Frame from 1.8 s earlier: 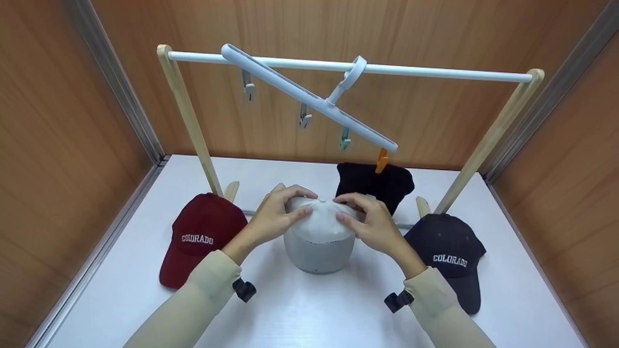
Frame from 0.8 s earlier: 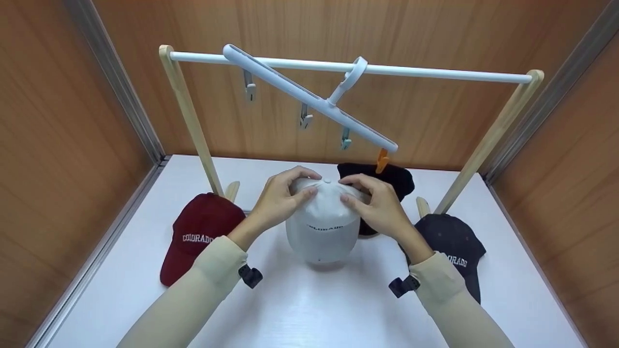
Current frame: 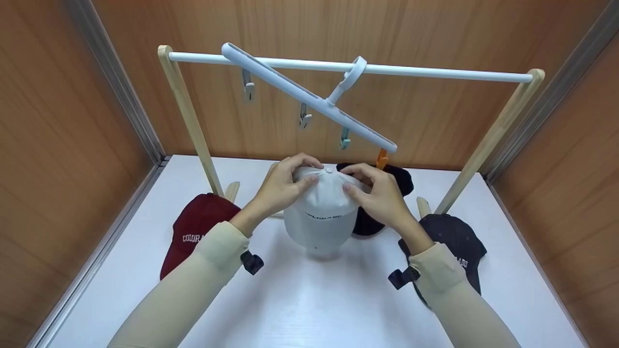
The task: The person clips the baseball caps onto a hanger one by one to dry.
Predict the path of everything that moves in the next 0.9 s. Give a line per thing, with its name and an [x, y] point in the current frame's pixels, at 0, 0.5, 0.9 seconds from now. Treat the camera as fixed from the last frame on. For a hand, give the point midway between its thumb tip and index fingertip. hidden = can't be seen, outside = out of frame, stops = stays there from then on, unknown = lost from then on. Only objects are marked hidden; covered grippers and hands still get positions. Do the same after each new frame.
right hand: [339, 179] [345, 164] [342, 146]

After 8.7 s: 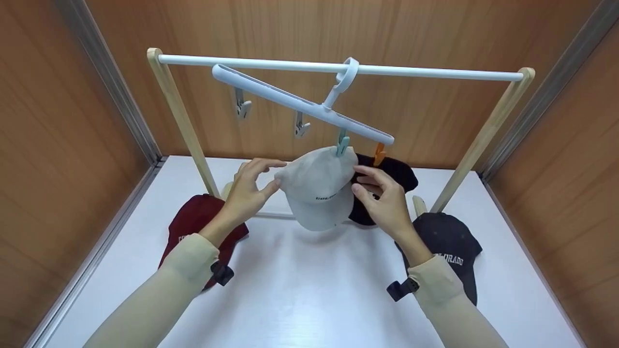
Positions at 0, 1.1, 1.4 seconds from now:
left hand: [279, 173] [240, 182] [227, 183]
right hand: [350, 177] [348, 195] [346, 198]

